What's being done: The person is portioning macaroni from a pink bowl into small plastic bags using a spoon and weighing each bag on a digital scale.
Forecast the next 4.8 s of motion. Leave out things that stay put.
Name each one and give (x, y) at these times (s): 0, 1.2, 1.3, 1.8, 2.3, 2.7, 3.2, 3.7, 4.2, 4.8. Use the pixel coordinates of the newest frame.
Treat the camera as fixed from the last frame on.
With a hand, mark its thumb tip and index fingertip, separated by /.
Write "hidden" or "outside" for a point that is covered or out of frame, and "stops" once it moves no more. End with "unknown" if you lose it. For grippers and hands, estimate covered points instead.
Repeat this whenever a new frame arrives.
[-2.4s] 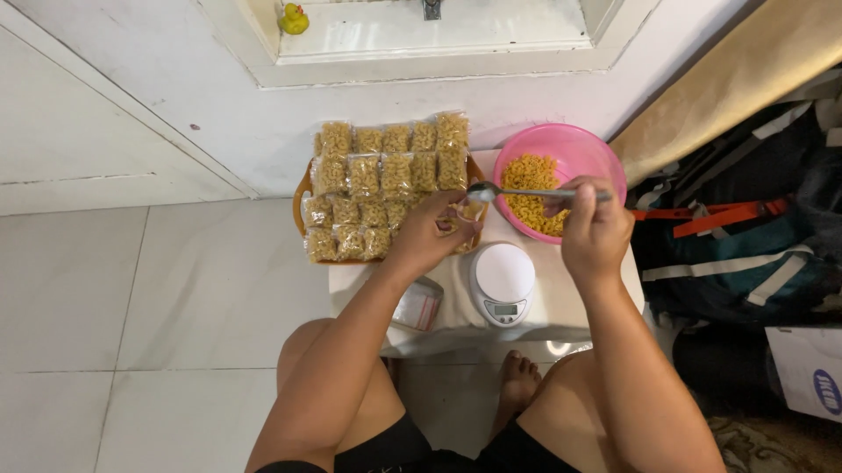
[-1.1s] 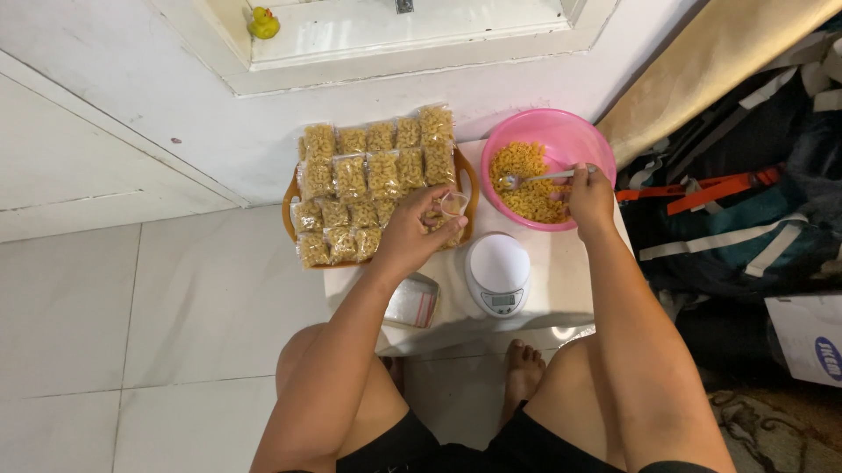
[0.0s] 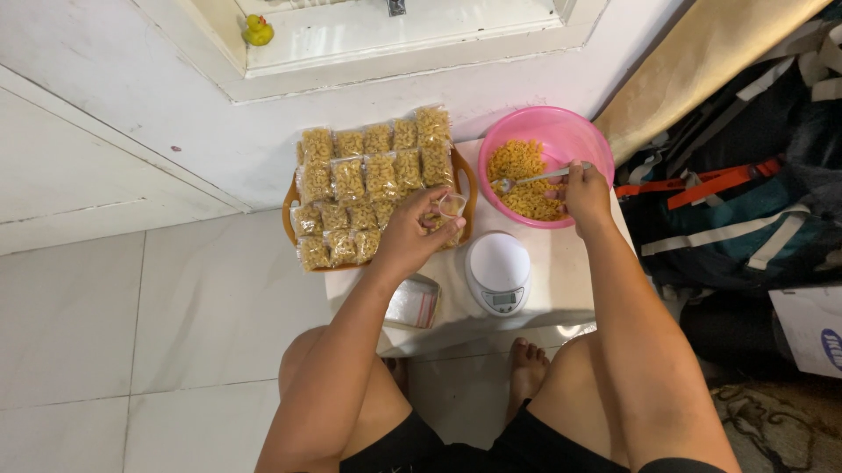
long metal spoon: (539, 177) (539, 152) (550, 147) (535, 175) (541, 174) (546, 167) (521, 170) (556, 148) (535, 174) (539, 177)
left hand: (462, 224)/(449, 191) (454, 213)/(439, 184) (453, 212)/(439, 182) (456, 217)/(446, 186) (455, 217)/(445, 187) (456, 218)/(446, 186) (460, 221)/(448, 189) (447, 210)/(437, 180) (455, 220)/(447, 190) (457, 220)/(447, 191)
right hand: (579, 161)/(565, 170) (590, 148)/(568, 151) (598, 141)/(577, 144) (559, 164)/(546, 170) (579, 163)/(563, 170) (589, 159)/(571, 164) (575, 153)/(550, 165) (606, 141)/(584, 144) (563, 164)/(548, 169) (578, 165)/(562, 172)

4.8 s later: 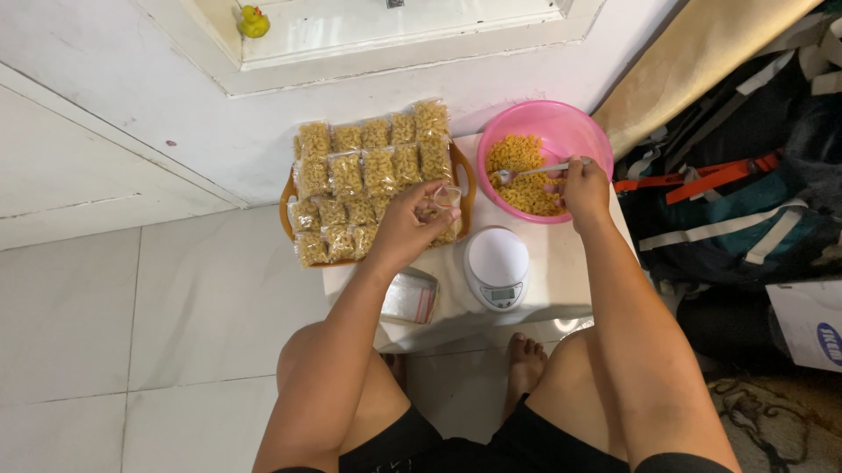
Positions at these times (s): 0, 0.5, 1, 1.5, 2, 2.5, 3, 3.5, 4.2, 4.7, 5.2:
long metal spoon: (538, 171) (537, 168) (549, 143) (522, 169) (535, 164) (534, 170) (535, 170) (536, 171) (549, 151) (516, 173) (554, 153)
right hand: (577, 158)/(561, 165) (576, 157)/(561, 163) (600, 134)/(577, 138) (570, 162)/(548, 167) (566, 153)/(553, 160) (571, 159)/(555, 165) (573, 159)/(557, 165) (573, 160)/(556, 167) (594, 144)/(574, 149) (566, 166)/(544, 172) (593, 141)/(577, 146)

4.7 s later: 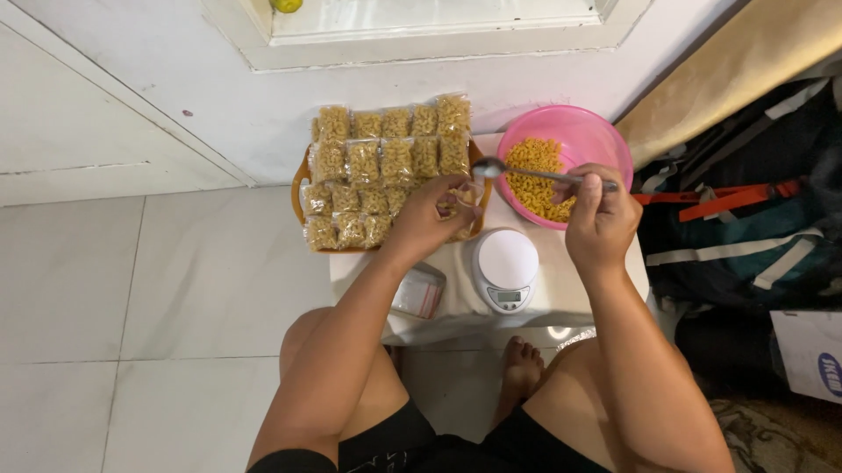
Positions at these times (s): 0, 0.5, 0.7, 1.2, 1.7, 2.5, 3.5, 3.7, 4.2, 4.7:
long metal spoon: (543, 175) (580, 158) (563, 171) (562, 172) (564, 174) (560, 176) (562, 160) (539, 179) (554, 187) (542, 201)
small clear zip bag of macaroni: (460, 204) (459, 193) (467, 200) (466, 202) (467, 204) (469, 205) (465, 203) (462, 203) (458, 208) (472, 242)
left hand: (478, 213)/(468, 180) (471, 203)/(463, 171) (477, 209)/(468, 176) (477, 212)/(466, 179) (480, 215)/(468, 179) (481, 215)/(471, 181) (479, 214)/(468, 178) (477, 211)/(465, 179) (471, 209)/(458, 185) (494, 223)/(458, 225)
right hand: (596, 172)/(572, 176) (619, 150)/(601, 154) (591, 163)/(577, 168) (595, 168)/(577, 170) (603, 169)/(585, 173) (598, 169)/(581, 174) (618, 151)/(592, 155) (587, 173)/(565, 178) (568, 199)/(561, 191) (506, 250)/(508, 214)

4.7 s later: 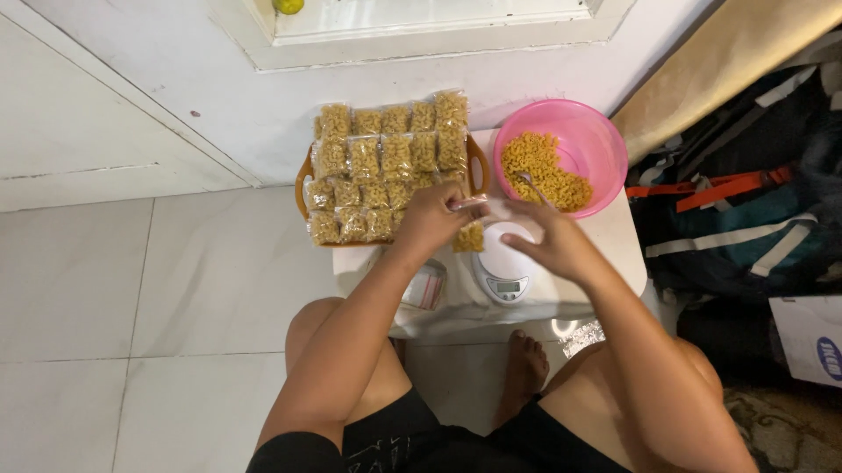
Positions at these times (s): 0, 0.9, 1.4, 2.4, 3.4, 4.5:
small clear zip bag of macaroni: (468, 229) (492, 209) (493, 220) (507, 257) (504, 248) (506, 255)
left hand: (490, 211)/(455, 214) (513, 225)/(506, 191) (506, 245)/(501, 223) (462, 240)/(465, 216) (461, 243)/(460, 215) (468, 255)/(466, 227)
right hand: (502, 236)/(504, 202) (504, 209)/(506, 195) (506, 214)/(507, 188) (510, 243)/(505, 243) (516, 218)/(510, 206) (512, 236)/(511, 234)

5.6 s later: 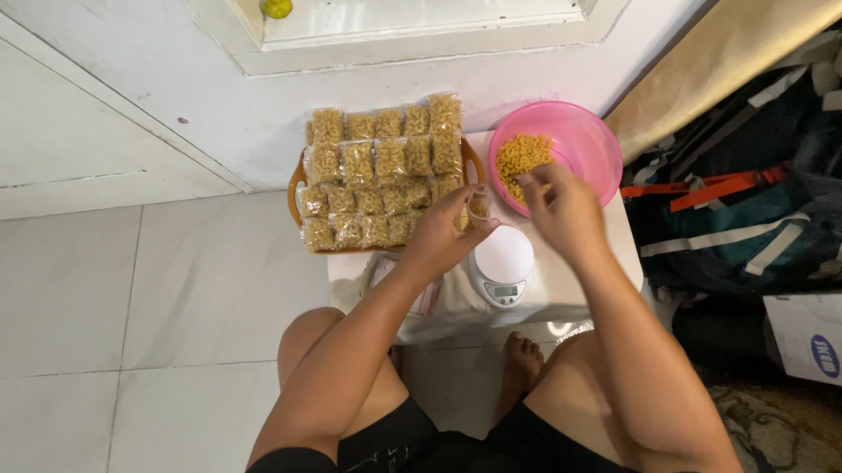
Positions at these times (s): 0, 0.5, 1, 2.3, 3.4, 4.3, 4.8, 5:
long metal spoon: (534, 188) (537, 189) (537, 188) (547, 171) (553, 172) (551, 176) (556, 155) (536, 170)
small clear zip bag of macaroni: (475, 210) (455, 193) (454, 194) (457, 196) (458, 197) (462, 197) stops
left hand: (494, 224)/(483, 187) (475, 203)/(459, 168) (477, 206)/(459, 169) (477, 209)/(461, 171) (475, 212)/(461, 176) (479, 211)/(465, 175) (483, 210)/(470, 179) (484, 206)/(470, 181)
right hand: (523, 184)/(528, 181) (547, 205)/(549, 194) (543, 205)/(556, 197) (565, 171)/(559, 175) (579, 165)/(569, 174) (581, 169)/(573, 173) (596, 147)/(579, 155) (574, 162)/(560, 169)

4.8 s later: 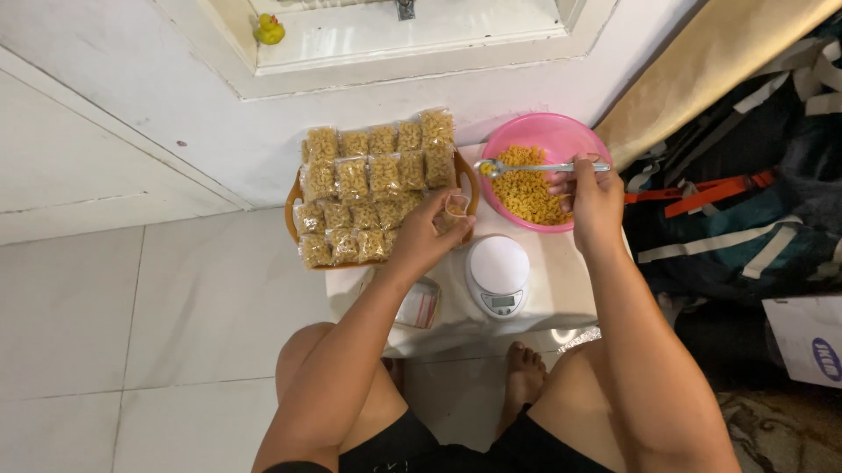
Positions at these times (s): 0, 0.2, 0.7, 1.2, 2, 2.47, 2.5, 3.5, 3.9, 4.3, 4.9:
long metal spoon: (543, 167) (522, 183) (546, 178) (541, 183) (540, 185) (550, 173) (551, 172) (550, 171) (536, 183) (542, 184) (547, 177)
right hand: (582, 158)/(566, 166) (560, 174)/(547, 181) (564, 170)/(556, 174) (564, 175)/(554, 181) (567, 175)/(554, 182) (585, 165)/(569, 173) (587, 164)/(570, 172) (575, 160)/(565, 167) (557, 173)/(545, 180) (569, 173)/(555, 180) (578, 170)/(564, 176)

